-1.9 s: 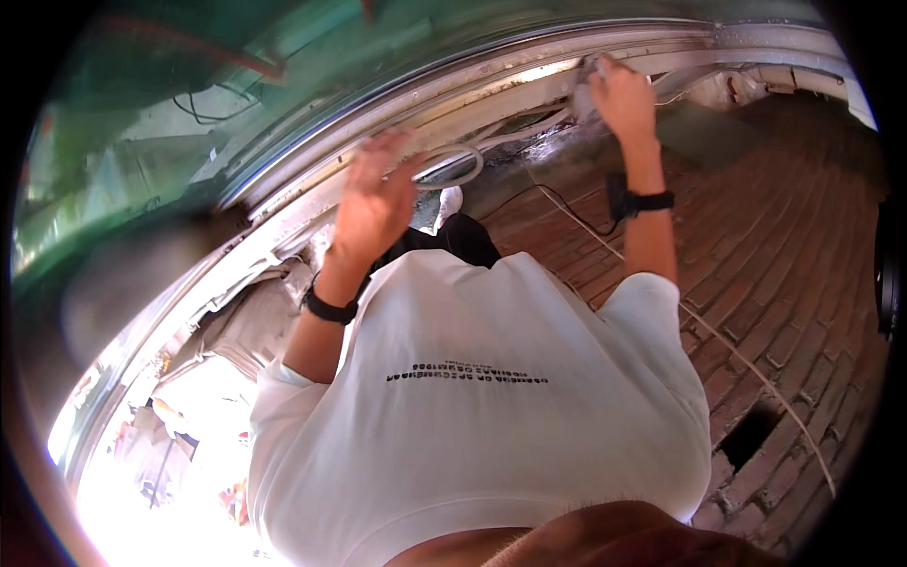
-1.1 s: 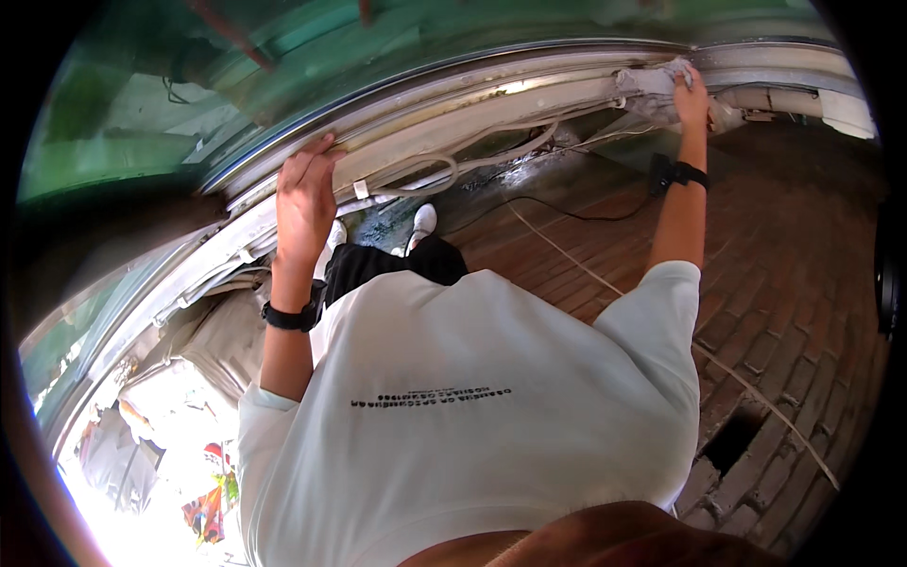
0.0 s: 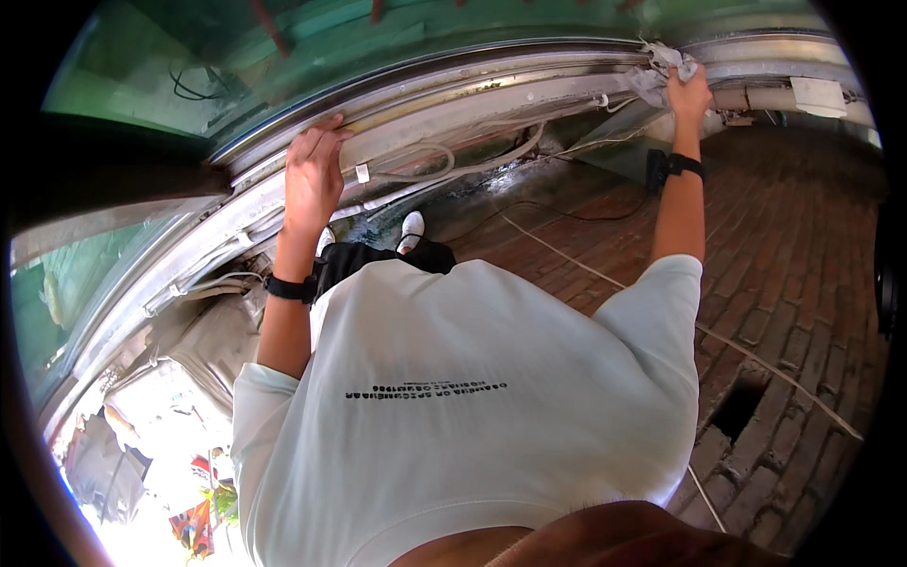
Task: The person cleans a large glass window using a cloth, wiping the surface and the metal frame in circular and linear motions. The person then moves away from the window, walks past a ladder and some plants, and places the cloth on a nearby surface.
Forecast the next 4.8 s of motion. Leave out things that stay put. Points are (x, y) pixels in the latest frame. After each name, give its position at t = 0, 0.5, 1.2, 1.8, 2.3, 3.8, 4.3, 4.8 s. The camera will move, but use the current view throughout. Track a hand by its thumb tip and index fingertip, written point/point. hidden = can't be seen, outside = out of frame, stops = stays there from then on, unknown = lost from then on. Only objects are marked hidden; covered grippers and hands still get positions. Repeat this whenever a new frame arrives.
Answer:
grey cloth: (659, 74) (608, 86) (558, 78) (444, 103) (530, 91) (352, 145) (264, 196) (450, 94)
left hand: (335, 143)/(346, 134) (335, 145)/(347, 132) (245, 220)/(250, 208) (154, 217)/(134, 220) (153, 233)/(138, 221) (173, 271)/(158, 257) (206, 259)/(189, 242) (206, 261)/(190, 244)
right hand: (668, 66)/(686, 62) (603, 66)/(618, 61) (563, 79)/(572, 65) (443, 99)/(457, 76) (521, 75)/(540, 59) (352, 117)/(365, 107) (248, 187)/(262, 167) (448, 70)/(471, 57)

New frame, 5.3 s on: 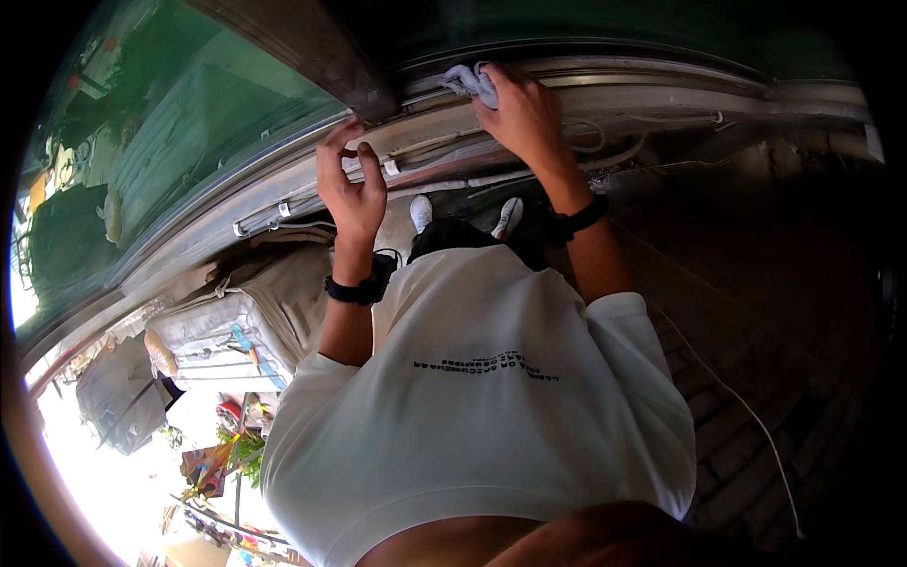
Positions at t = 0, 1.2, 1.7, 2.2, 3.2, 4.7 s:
grey cloth: (471, 84) (629, 82) (419, 93) (501, 77) (428, 95) (580, 70)
left hand: (360, 145)/(358, 128) (352, 135)/(347, 101) (352, 143)/(351, 112) (337, 139)/(342, 109) (481, 393)/(527, 429) outside/(154, 15)
right hand: (481, 95)/(493, 71) (642, 76)/(657, 68) (422, 106)/(433, 96) (515, 89)/(515, 72) (448, 116)/(436, 93) (587, 90)/(586, 79)

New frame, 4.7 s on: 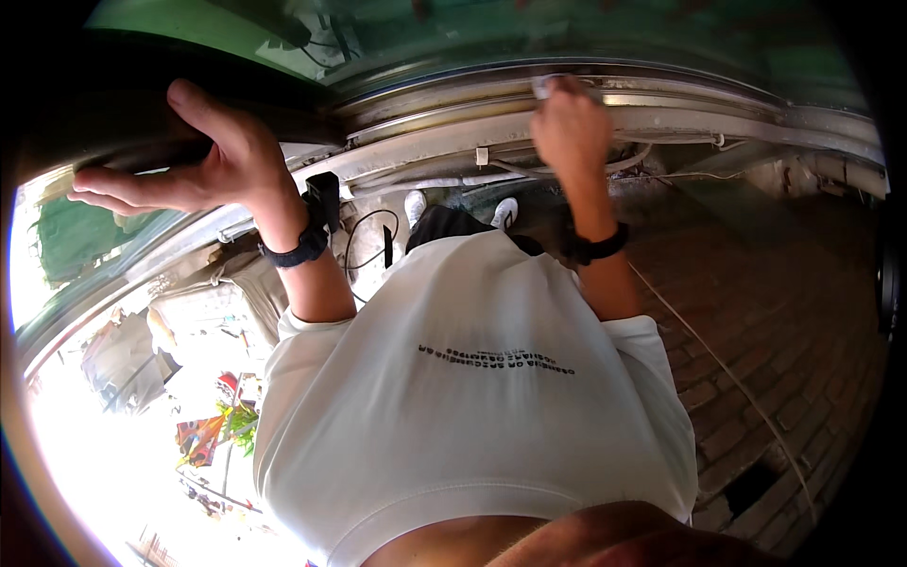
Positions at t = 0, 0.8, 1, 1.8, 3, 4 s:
grey cloth: (543, 88) (475, 98) (362, 150) (396, 149) (636, 91) (562, 87)
left hand: (202, 71)/(80, 185) (236, 87)/(91, 165) (238, 88)/(103, 146) (240, 86)/(114, 147) (218, 87)/(108, 165) (203, 92)/(108, 163)
right hand: (549, 110)/(549, 97) (480, 116)/(485, 102) (367, 138)/(361, 119) (413, 124)/(409, 105) (640, 110)/(637, 79) (553, 122)/(539, 92)

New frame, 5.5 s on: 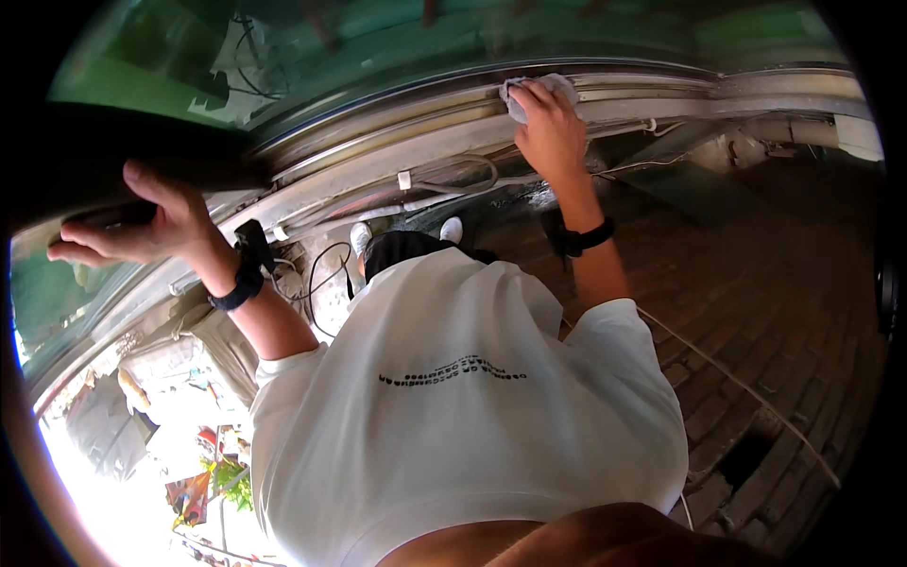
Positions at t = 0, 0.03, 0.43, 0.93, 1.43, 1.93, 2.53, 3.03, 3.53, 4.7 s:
grey cloth: (533, 94) (536, 91) (624, 87) (628, 97) (561, 88) (675, 94) (623, 90) (690, 95) (675, 94) (595, 88)
left hand: (144, 148)/(62, 229) (144, 148)/(62, 231) (144, 143)/(62, 228) (137, 154)/(63, 226) (136, 158)/(67, 227) (129, 170)/(65, 236) (127, 174)/(65, 245) (128, 175)/(64, 252) (117, 188)/(62, 262) (129, 161)/(57, 234)
right hand: (536, 118)/(521, 91) (539, 116)/(525, 90) (624, 98)/(617, 77) (633, 96)/(633, 78) (567, 110)/(559, 84) (676, 102)/(675, 83) (628, 106)/(622, 81) (689, 103)/(686, 85) (681, 109)/(674, 84) (594, 111)/(589, 84)

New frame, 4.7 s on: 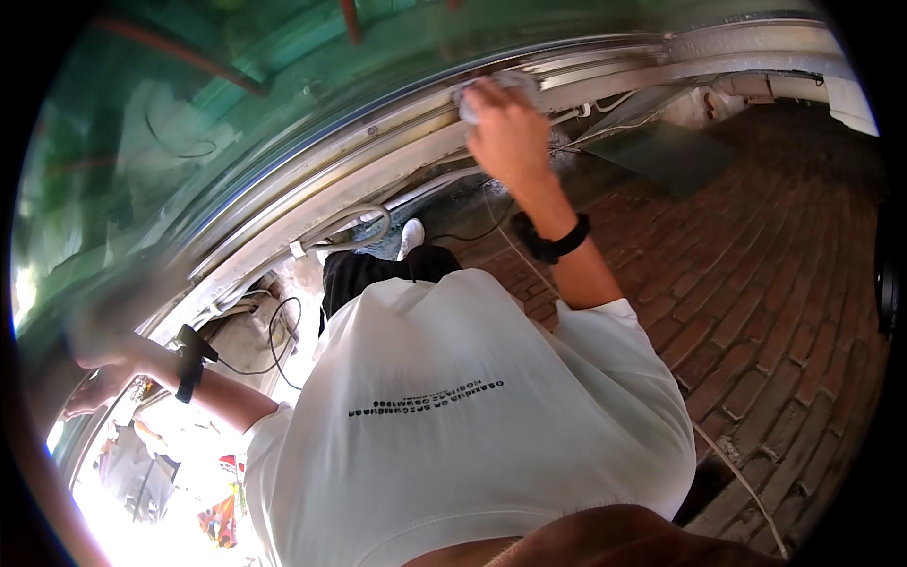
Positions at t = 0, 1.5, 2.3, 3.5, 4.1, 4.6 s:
grey cloth: (490, 91) (617, 61) (595, 67) (637, 61) (692, 43) (648, 46)
right hand: (493, 118)/(481, 87) (618, 71)/(618, 54) (588, 87)/(588, 68) (634, 62)/(643, 48) (709, 25)/(720, 29) (669, 28)/(671, 34)

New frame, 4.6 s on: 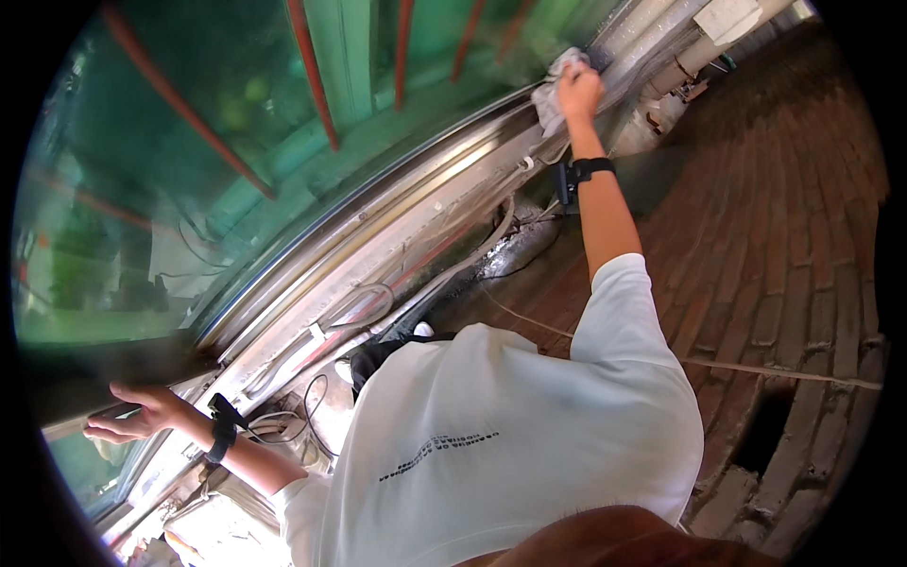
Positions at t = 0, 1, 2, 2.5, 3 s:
grey cloth: (557, 88) (572, 107) (467, 155) (425, 200) (285, 314)
right hand: (565, 64)/(571, 69) (580, 91)/(591, 96) (461, 162)/(467, 148) (432, 190)/(438, 170) (302, 327)/(294, 312)

